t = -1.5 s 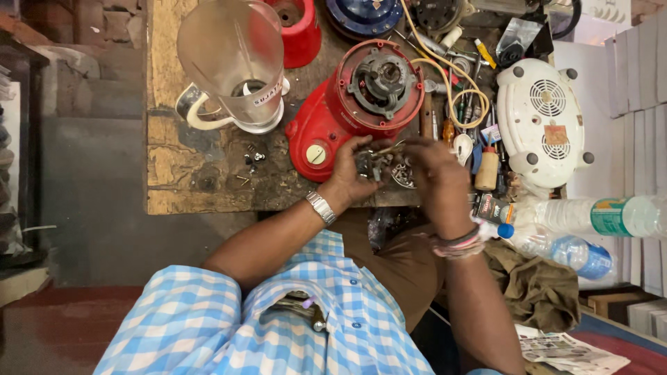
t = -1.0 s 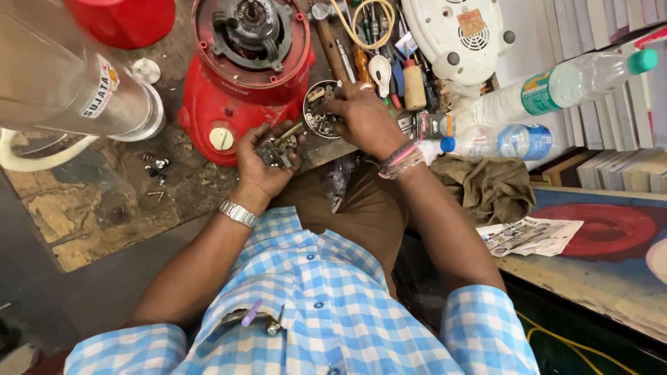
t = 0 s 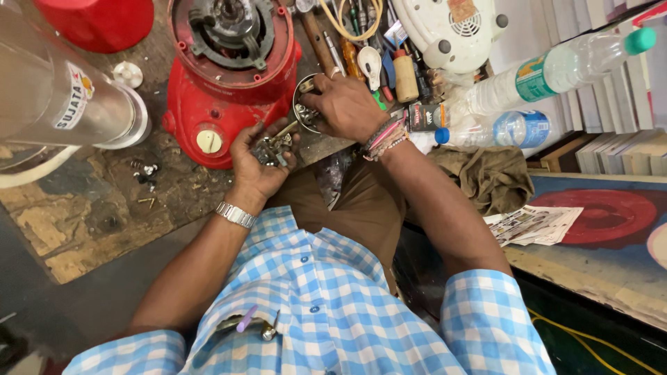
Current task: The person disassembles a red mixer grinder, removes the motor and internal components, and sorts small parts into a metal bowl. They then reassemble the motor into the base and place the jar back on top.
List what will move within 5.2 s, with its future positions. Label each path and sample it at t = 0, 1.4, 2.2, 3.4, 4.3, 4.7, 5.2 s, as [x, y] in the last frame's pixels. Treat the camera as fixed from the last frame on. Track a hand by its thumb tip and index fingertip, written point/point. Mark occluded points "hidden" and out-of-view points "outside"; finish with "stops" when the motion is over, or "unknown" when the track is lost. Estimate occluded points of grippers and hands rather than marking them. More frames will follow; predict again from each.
handful of screws and small metal parts: [271, 149] [279, 144] [281, 144] [280, 144] [284, 139] [281, 144] [281, 145]
left hand: [256, 124]/[283, 121] [266, 119]/[296, 112] [268, 118]/[299, 111] [269, 118]/[300, 114] [272, 114]/[303, 107] [270, 117]/[302, 113] [271, 118]/[302, 114]
right hand: [321, 124]/[305, 98] [328, 107]/[318, 105] [337, 105]/[316, 95] [327, 117]/[313, 110] [334, 126]/[317, 114] [356, 107]/[346, 93] [330, 109]/[327, 100]

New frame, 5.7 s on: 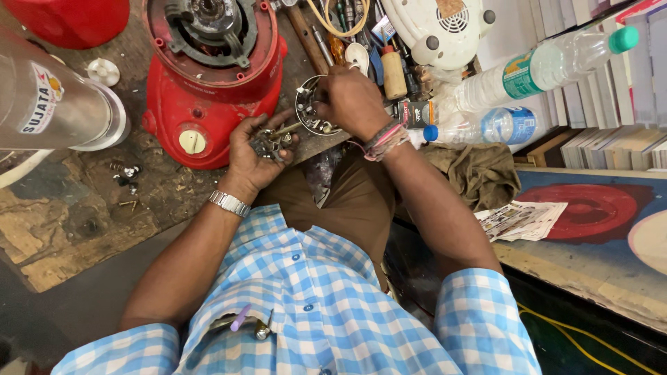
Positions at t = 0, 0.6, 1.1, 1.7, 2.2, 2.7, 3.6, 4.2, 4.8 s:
handful of screws and small metal parts: [270, 143] [271, 143] [274, 142] [275, 138] [262, 143] [263, 142] [295, 119] [318, 102] [318, 102]
left hand: [260, 116]/[291, 112] [260, 116]/[292, 112] [263, 114]/[292, 108] [264, 112]/[293, 105] [249, 117]/[283, 110] [247, 118]/[280, 111] [337, 89]/[337, 83] [296, 91]/[303, 69] [321, 115]/[309, 68]
right hand: [322, 109]/[324, 94] [330, 106]/[323, 98] [313, 110]/[310, 103] [309, 107]/[308, 100] [317, 106]/[312, 99] [311, 105]/[308, 101] [348, 86]/[347, 76] [341, 94]/[340, 80] [334, 115]/[333, 101]

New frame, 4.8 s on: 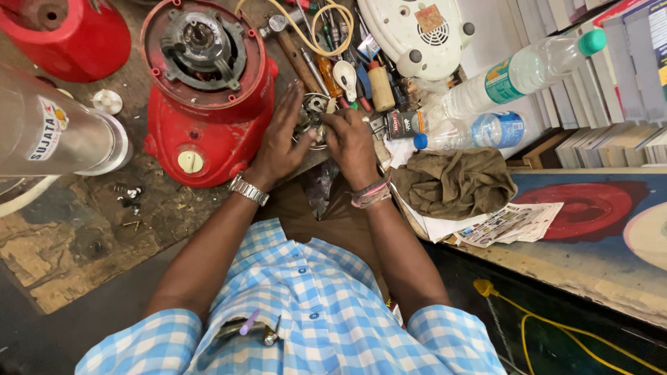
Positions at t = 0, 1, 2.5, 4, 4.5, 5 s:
grey metal mixer motor: [202, 48] [202, 48] [206, 34] [211, 36] [203, 39] [208, 36]
left hand: [314, 130]/[300, 87] [194, 51]/[148, 21] [235, 57]/outside [238, 60]/outside [167, 46]/[165, 24] [181, 44]/[174, 24]
right hand: [326, 130]/[325, 117] [279, 49]/[280, 37] [249, 23]/[243, 9] [265, 39]/[243, 17] [255, 67]/[255, 53] [250, 69]/[254, 71]

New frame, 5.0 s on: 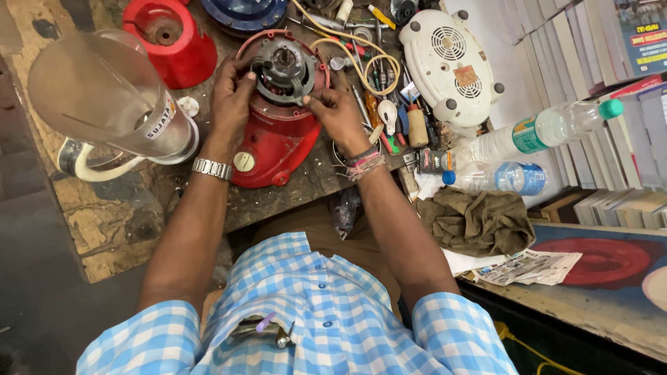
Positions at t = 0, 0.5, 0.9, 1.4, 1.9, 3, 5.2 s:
left hand: [255, 72]/[253, 57] [256, 78]/[252, 59] [279, 91]/[253, 54] [237, 75]/[228, 45] [250, 77]/[239, 45] [311, 188]/[316, 171] [259, 206]/[244, 174]
right hand: [305, 100]/[308, 101] [306, 99]/[311, 100] [308, 98]/[310, 103] [314, 90]/[327, 64] [307, 104]/[311, 49] [335, 175]/[368, 127] outside

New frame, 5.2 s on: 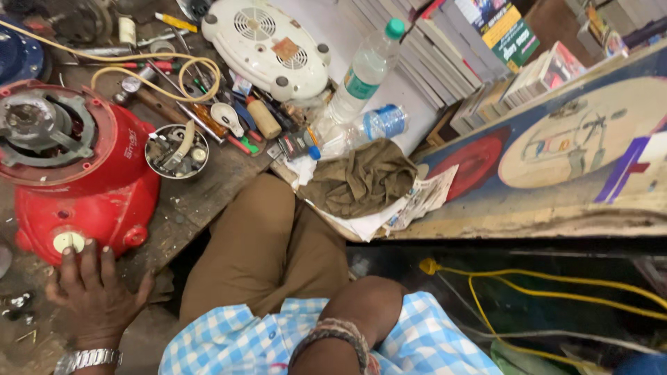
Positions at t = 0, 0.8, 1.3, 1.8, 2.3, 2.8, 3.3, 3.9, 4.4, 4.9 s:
red conical mixer top cover: outside outside outside outside outside outside [30, 101] [50, 118] [51, 118] [36, 125]
left hand: [149, 271]/[107, 248] outside outside outside outside outside [55, 133]/[0, 101] outside outside outside
right hand: outside [162, 202]/[159, 183] [162, 205]/[158, 184] [162, 205]/[156, 186] [159, 202]/[155, 187] [158, 200]/[155, 184] [161, 194]/[157, 179] [115, 179]/[130, 99] [102, 180]/[127, 109] [101, 192]/[117, 129]

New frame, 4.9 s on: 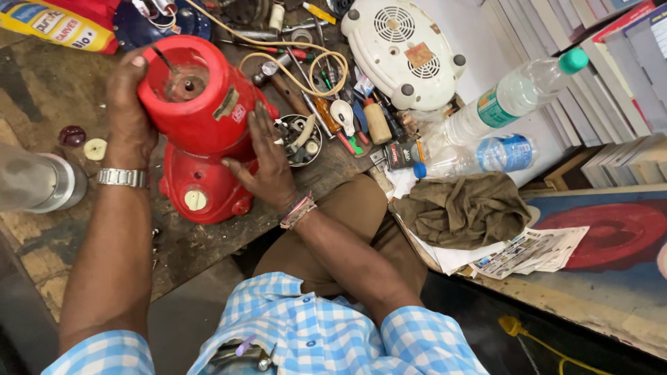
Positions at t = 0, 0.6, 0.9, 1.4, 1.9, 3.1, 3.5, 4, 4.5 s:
left hand: [136, 57]/[156, 44] [136, 80]/[144, 56] [136, 82]/[146, 61] [138, 88]/[146, 67] [137, 79]/[148, 58] [204, 127]/[172, 109] [204, 126]/[168, 112] [205, 128]/[173, 112] [214, 127]/[184, 97]
right hand: [226, 161]/[254, 110] [226, 161]/[252, 100] [263, 123]/[272, 80] [269, 116]/[265, 75] [267, 129]/[274, 83] [263, 129]/[270, 83] [265, 126]/[273, 79] [267, 124]/[274, 76] [270, 130]/[257, 88]

